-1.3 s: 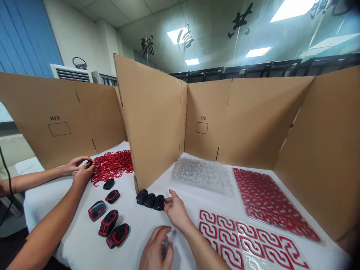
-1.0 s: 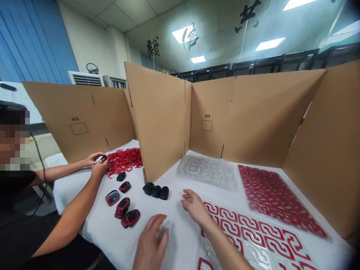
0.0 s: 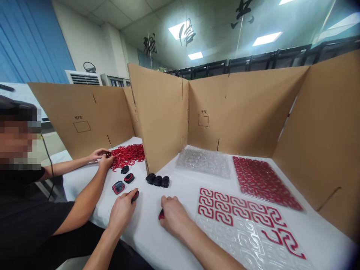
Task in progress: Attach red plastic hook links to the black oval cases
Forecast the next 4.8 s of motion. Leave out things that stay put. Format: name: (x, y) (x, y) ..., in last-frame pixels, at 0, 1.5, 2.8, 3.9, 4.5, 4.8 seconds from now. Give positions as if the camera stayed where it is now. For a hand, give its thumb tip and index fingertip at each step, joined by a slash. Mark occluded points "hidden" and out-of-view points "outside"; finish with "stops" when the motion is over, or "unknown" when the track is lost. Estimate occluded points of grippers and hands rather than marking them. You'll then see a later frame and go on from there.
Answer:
black oval case: hidden hidden (188, 228) (234, 207) (235, 222) (237, 222)
red plastic hook link: hidden hidden (188, 238) (235, 214) (236, 229) (238, 229)
black oval case with red trim: (119, 187) (124, 187) (171, 207) hidden hidden hidden
black oval case with red trim: (129, 178) hidden (190, 207) hidden hidden hidden
left hand: (133, 201)/(137, 190) (124, 190)/(124, 185) (182, 241)/(178, 219) (237, 205)/(236, 204) (200, 217)/(199, 209) (195, 214)/(196, 210)

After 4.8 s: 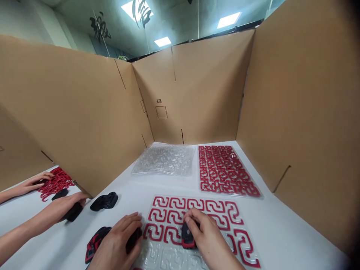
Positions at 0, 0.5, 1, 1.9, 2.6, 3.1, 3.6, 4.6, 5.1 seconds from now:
black oval case: (188, 234) (184, 224) (196, 216) (181, 215) (173, 214) (172, 212) (175, 215) (178, 212) (176, 211)
red plastic hook link: (188, 245) (183, 232) (196, 222) (181, 223) (181, 216) (181, 221) (189, 216) (191, 218) (188, 215)
left hand: (141, 236)/(145, 226) (169, 213)/(173, 203) (182, 222)/(187, 223) (180, 212)/(185, 205) (179, 221)/(182, 212) (177, 215)/(184, 213) (178, 218)/(185, 207) (181, 212)/(182, 212) (171, 213)/(178, 214)
right hand: (186, 216)/(186, 226) (184, 217)/(183, 210) (198, 205)/(200, 204) (184, 226)/(179, 204) (183, 223)/(180, 232) (182, 228)/(181, 236) (186, 217)/(184, 215) (179, 222)/(180, 208) (187, 218)/(184, 219)

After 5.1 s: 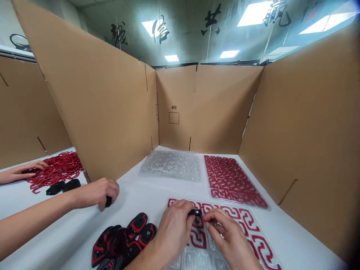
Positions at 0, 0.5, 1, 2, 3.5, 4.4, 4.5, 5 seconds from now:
black oval case: (195, 214) (194, 217) (199, 226) (191, 218) (189, 221) (193, 225) (193, 226) (191, 222)
red plastic hook link: (207, 220) (209, 220) (211, 229) (206, 220) (217, 210) (204, 221) (204, 221) (210, 214)
left hand: (190, 216)/(196, 217) (198, 220)/(199, 212) (206, 219)/(202, 218) (200, 214)/(192, 211) (203, 212)/(193, 221) (201, 210)/(195, 223) (202, 209)/(196, 222) (199, 213)/(197, 222)
right hand: (206, 222)/(202, 223) (206, 222)/(202, 214) (203, 223)/(202, 223) (206, 219)/(203, 211) (216, 209)/(215, 207) (204, 222)/(202, 210) (205, 219)/(204, 207) (210, 214)/(210, 212)

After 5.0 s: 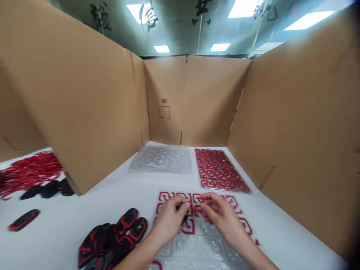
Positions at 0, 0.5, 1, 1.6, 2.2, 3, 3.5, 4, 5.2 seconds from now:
black oval case: (183, 212) (185, 206) (184, 206) (186, 217) (184, 214) (190, 210) (193, 212) (184, 199) (160, 189)
red plastic hook link: (201, 203) (208, 203) (212, 202) (209, 234) (212, 233) (211, 233) hidden hidden hidden
left hand: (191, 203)/(189, 211) (191, 201)/(189, 198) (189, 201)/(186, 194) (195, 212)/(194, 211) (193, 211)/(195, 211) (194, 210)/(191, 199) (196, 221)/(199, 209) (189, 201)/(187, 200) (160, 194)/(165, 181)
right hand: (201, 203)/(201, 201) (205, 203)/(209, 205) (211, 200)/(209, 200) (217, 222)/(211, 223) (219, 223)/(214, 226) (201, 202)/(200, 204) (198, 204)/(200, 216) (194, 221)/(196, 193) (195, 222)/(188, 213)

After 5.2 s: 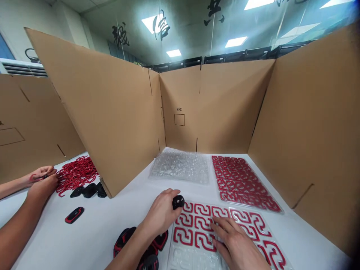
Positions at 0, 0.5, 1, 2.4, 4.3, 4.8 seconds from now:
black oval case: (178, 202) (195, 223) (175, 191) (148, 200) stops
black oval case: hidden hidden hidden outside (205, 224) (200, 219)
left hand: (178, 207)/(183, 193) (199, 227)/(200, 219) (174, 194)/(176, 185) outside/(159, 251) (204, 223)/(211, 215) (208, 223)/(211, 218)

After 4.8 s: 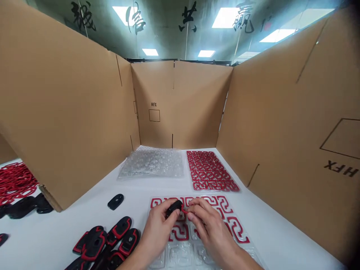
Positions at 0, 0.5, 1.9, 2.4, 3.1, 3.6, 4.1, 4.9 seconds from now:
black oval case: (173, 209) (177, 211) (174, 210) (182, 215) (177, 218) (176, 215) (163, 211) (175, 225)
red plastic hook link: (184, 211) (188, 210) (189, 208) (192, 208) (188, 212) (189, 210) (203, 200) (200, 224)
left hand: (181, 210)/(184, 206) (183, 211)/(182, 205) (181, 209)/(182, 207) (182, 212)/(183, 205) (187, 211)/(181, 211) (181, 204)/(179, 207) (174, 201)/(165, 200) (191, 225)/(192, 225)
right hand: (190, 214)/(186, 220) (191, 210)/(189, 217) (191, 208)/(189, 203) (195, 202)/(194, 211) (191, 210)/(185, 207) (191, 208)/(188, 206) (201, 197)/(200, 194) (192, 223)/(191, 223)

